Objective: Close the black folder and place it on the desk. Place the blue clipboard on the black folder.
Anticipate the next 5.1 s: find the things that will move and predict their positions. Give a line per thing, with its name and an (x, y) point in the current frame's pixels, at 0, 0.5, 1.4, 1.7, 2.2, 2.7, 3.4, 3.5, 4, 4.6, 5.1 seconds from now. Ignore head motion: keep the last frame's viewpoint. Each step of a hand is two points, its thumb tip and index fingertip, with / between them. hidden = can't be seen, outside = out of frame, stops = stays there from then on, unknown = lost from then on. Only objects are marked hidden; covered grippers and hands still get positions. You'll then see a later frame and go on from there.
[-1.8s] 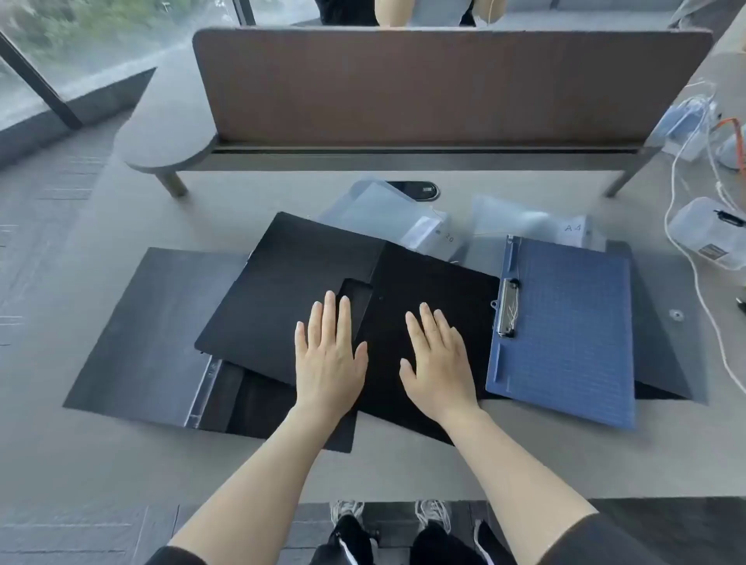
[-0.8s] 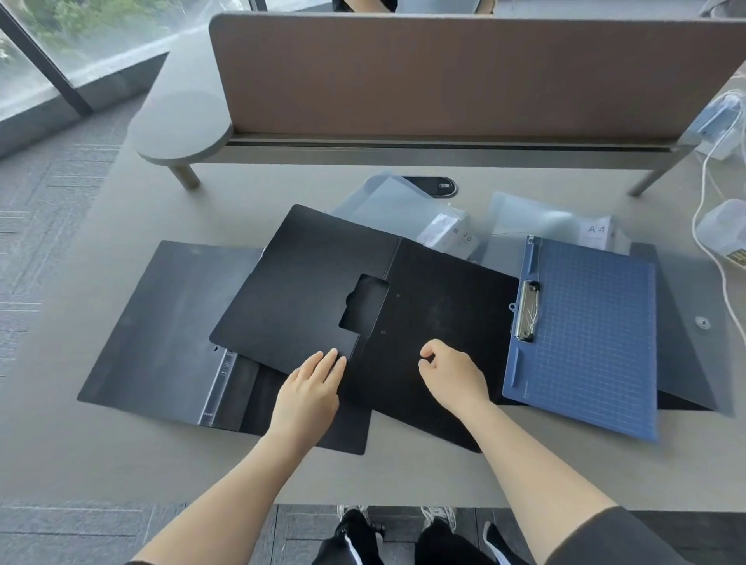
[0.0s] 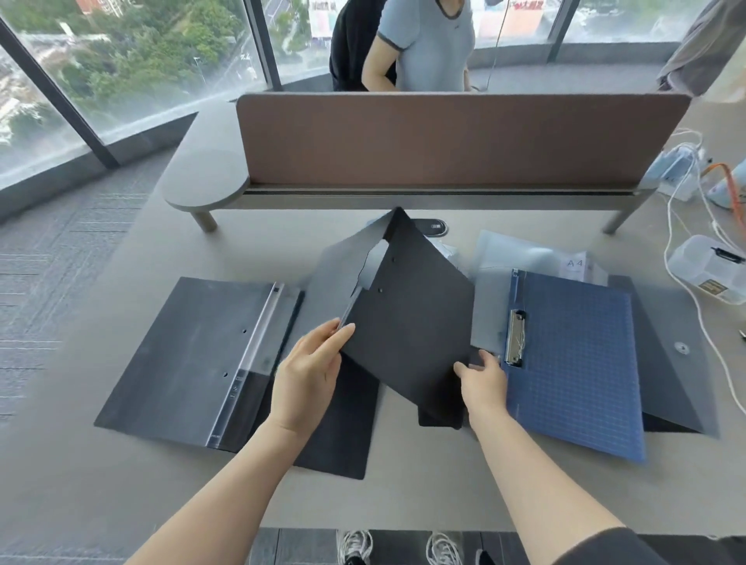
black clipboard folder: (390, 315) (398, 274) (391, 363) (391, 362) (395, 359) (395, 359) (395, 359) (395, 359) (395, 359) hidden hidden
blue clipboard: (574, 359) (574, 359) (574, 359) (574, 359) (574, 359) (574, 359) (570, 357) (569, 357) (470, 329) (396, 361) (393, 361)
left hand: (329, 351)/(347, 328) (310, 311)/(314, 298) (330, 415)/(325, 428) (327, 414)/(319, 419) (381, 352)/(384, 357) (508, 353)/(503, 349) (515, 358)/(504, 356) (513, 359)/(506, 360) (414, 340)/(410, 341) (343, 375)/(340, 379) (342, 373)/(338, 375)
right hand: (457, 363)/(476, 350) (459, 317)/(456, 294) (440, 377)/(457, 365) (435, 377)/(458, 366) (463, 344)/(471, 335) (570, 345)/(571, 328) (627, 366)/(646, 355) (631, 360)/(643, 349) (525, 318)/(526, 310) (446, 353)/(448, 346) (443, 357)/(446, 345)

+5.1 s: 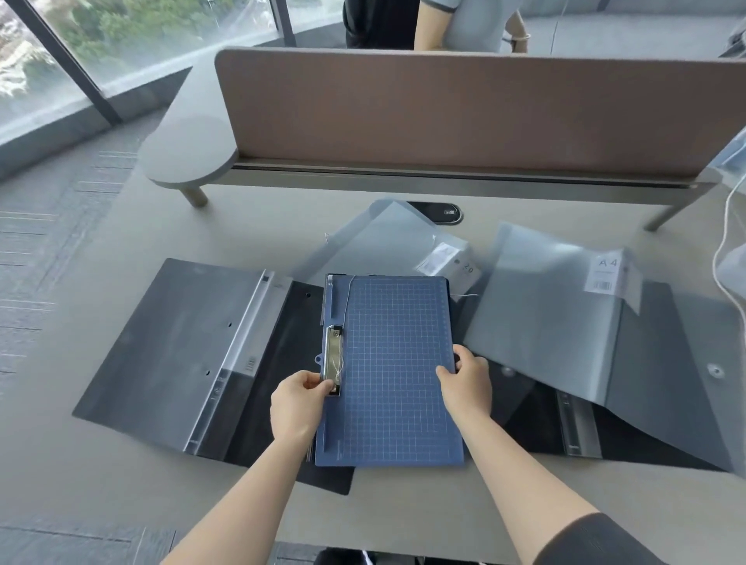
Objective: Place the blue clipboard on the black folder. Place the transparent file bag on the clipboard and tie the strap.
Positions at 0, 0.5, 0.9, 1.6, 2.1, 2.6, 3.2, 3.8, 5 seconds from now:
transparent file bag: (606, 332) (606, 332) (606, 332) (606, 332) (606, 332) (606, 332) (609, 328) (580, 319) (570, 290)
left hand: (330, 379)/(326, 381) (328, 377)/(322, 377) (332, 384)/(327, 383) (376, 345)/(370, 339) (575, 386)/(573, 361) (583, 404)/(595, 357) (562, 410)/(571, 386) (547, 388)/(563, 366) (527, 408)/(547, 374)
right hand: (444, 365)/(449, 350) (446, 367)/(456, 350) (450, 370)/(449, 368) (518, 358)/(508, 353) (615, 376)/(611, 357) (626, 395)/(623, 372) (636, 381)/(622, 367) (637, 262)/(649, 246) (669, 163)/(662, 167)

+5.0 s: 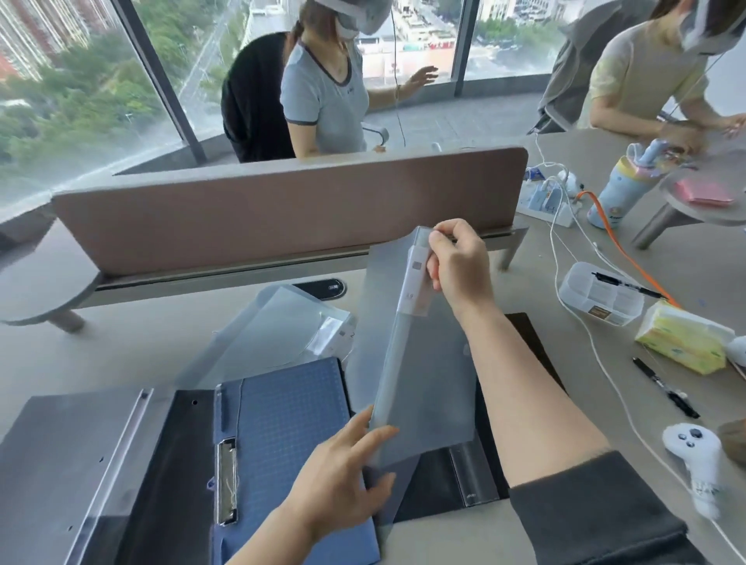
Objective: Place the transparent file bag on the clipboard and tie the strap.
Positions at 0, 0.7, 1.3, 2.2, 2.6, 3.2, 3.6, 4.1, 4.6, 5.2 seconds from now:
transparent file bag: (408, 350) (282, 378) (210, 333) (247, 467) (257, 486) (253, 476) (257, 475) (253, 475) (258, 472) (254, 479)
left hand: (389, 477)/(400, 436) (249, 391)/(247, 381) (122, 355)/(117, 345) (180, 468)/(181, 469) (198, 495)/(202, 504) (289, 477)/(287, 439) (296, 476)/(295, 436) (297, 473)/(280, 424) (297, 475)/(280, 424) (214, 475)/(189, 449)
right hand: (440, 237)/(433, 241) (241, 262)/(226, 251) (307, 297)/(331, 275) (320, 425)/(338, 446) (356, 453)/(353, 467) (342, 439)/(341, 448) (313, 416)/(314, 423) (318, 453)/(317, 468) (330, 403)/(334, 417) (328, 424)/(332, 429)

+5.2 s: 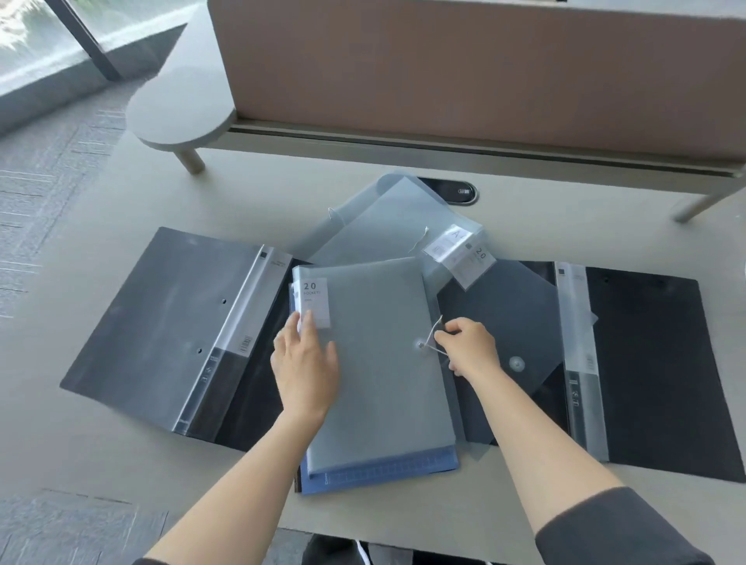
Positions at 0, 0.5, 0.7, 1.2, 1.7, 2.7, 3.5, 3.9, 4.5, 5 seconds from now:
transparent file bag: (373, 363) (371, 376) (378, 380) (404, 384) (458, 411) (469, 420) stops
transparent file bag: (443, 270) (443, 270) (443, 270) (443, 270) (443, 270) (442, 263) (436, 257) (457, 237) (477, 244) (525, 151)
left hand: (329, 347)/(308, 316) (312, 355)/(301, 347) (314, 364)/(300, 354) (339, 369)/(346, 360) (403, 369)/(391, 384) (434, 311)/(410, 284) (433, 294)/(419, 276) (443, 259)/(427, 236) (453, 241)/(448, 247) (455, 136)/(444, 172)
right hand: (442, 334)/(443, 339) (447, 349)/(439, 350) (444, 356)/(438, 353) (471, 364)/(473, 367) (528, 394)/(555, 397) (489, 251)/(489, 235) (494, 217)/(489, 219) (505, 186)/(501, 187) (515, 152)/(517, 157) (626, 138)/(632, 110)

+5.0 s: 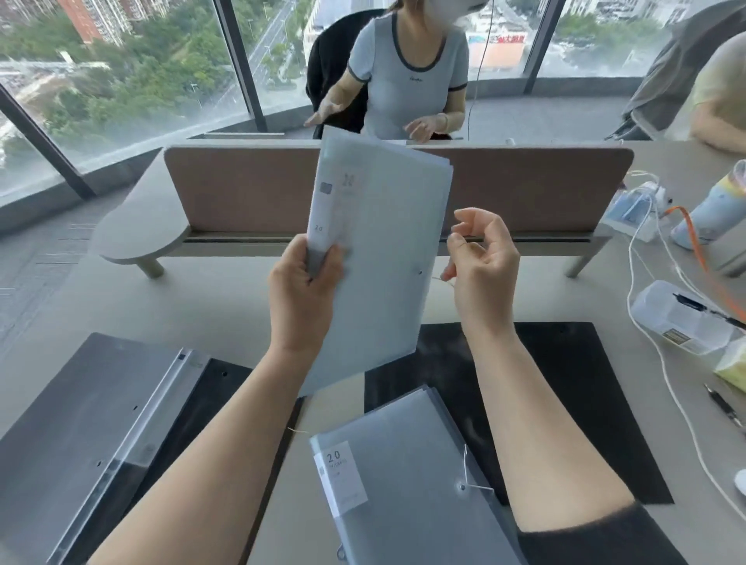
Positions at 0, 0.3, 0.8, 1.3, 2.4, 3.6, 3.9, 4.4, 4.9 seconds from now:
transparent file bag: (373, 256) (383, 310) (414, 473) (414, 515) (408, 501) (411, 499) (410, 502) (412, 508) (434, 545)
left hand: (337, 246)/(331, 271) (301, 270)/(310, 279) (335, 430)/(341, 433) (347, 475)/(338, 498) (433, 525)/(429, 470) (438, 522)/(419, 459) (430, 516)/(413, 469) (345, 501)/(338, 505) (362, 544)/(348, 525)
right hand: (457, 236)/(455, 219) (507, 285)/(502, 250) (496, 412)/(500, 431) (483, 461)/(468, 470) (459, 448)/(452, 451) (464, 434)/(463, 446) (457, 434)/(464, 439) (475, 460)/(474, 464) (509, 493)/(499, 499)

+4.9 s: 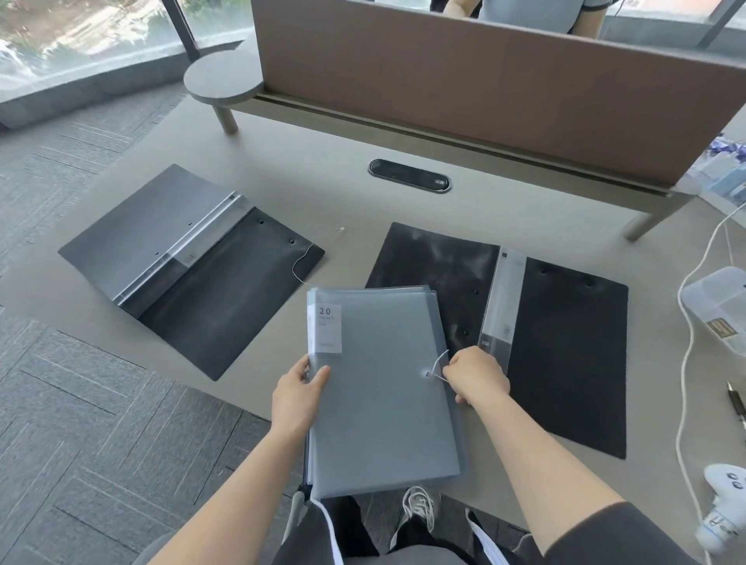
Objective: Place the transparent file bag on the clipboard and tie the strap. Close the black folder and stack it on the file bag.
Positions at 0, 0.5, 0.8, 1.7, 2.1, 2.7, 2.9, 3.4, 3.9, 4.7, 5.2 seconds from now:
transparent file bag: (380, 388) (371, 380) (343, 351) (333, 338) stops
black folder with clear spine: (501, 323) (501, 323) (501, 323) (501, 323) (501, 323) (502, 320) (514, 315) (567, 260) (584, 294) (525, 358) (521, 364)
left hand: (325, 367)/(320, 355) (319, 357)/(310, 344) (300, 321)/(296, 310) (440, 377)/(453, 346) (465, 391)/(487, 348) (435, 398)/(471, 384) (464, 382)/(502, 372) (553, 300)/(585, 294) (485, 276)/(516, 266) (446, 375)/(438, 358) (463, 358)/(445, 350)
right hand: (463, 383)/(452, 384) (456, 378)/(444, 381) (423, 374)/(412, 376) (507, 370)/(498, 359) (505, 386)/(492, 384) (514, 379)/(504, 385) (530, 359)/(523, 365) (573, 287)/(569, 272) (522, 270)/(525, 240) (471, 370)/(460, 349) (561, 398)/(586, 390)

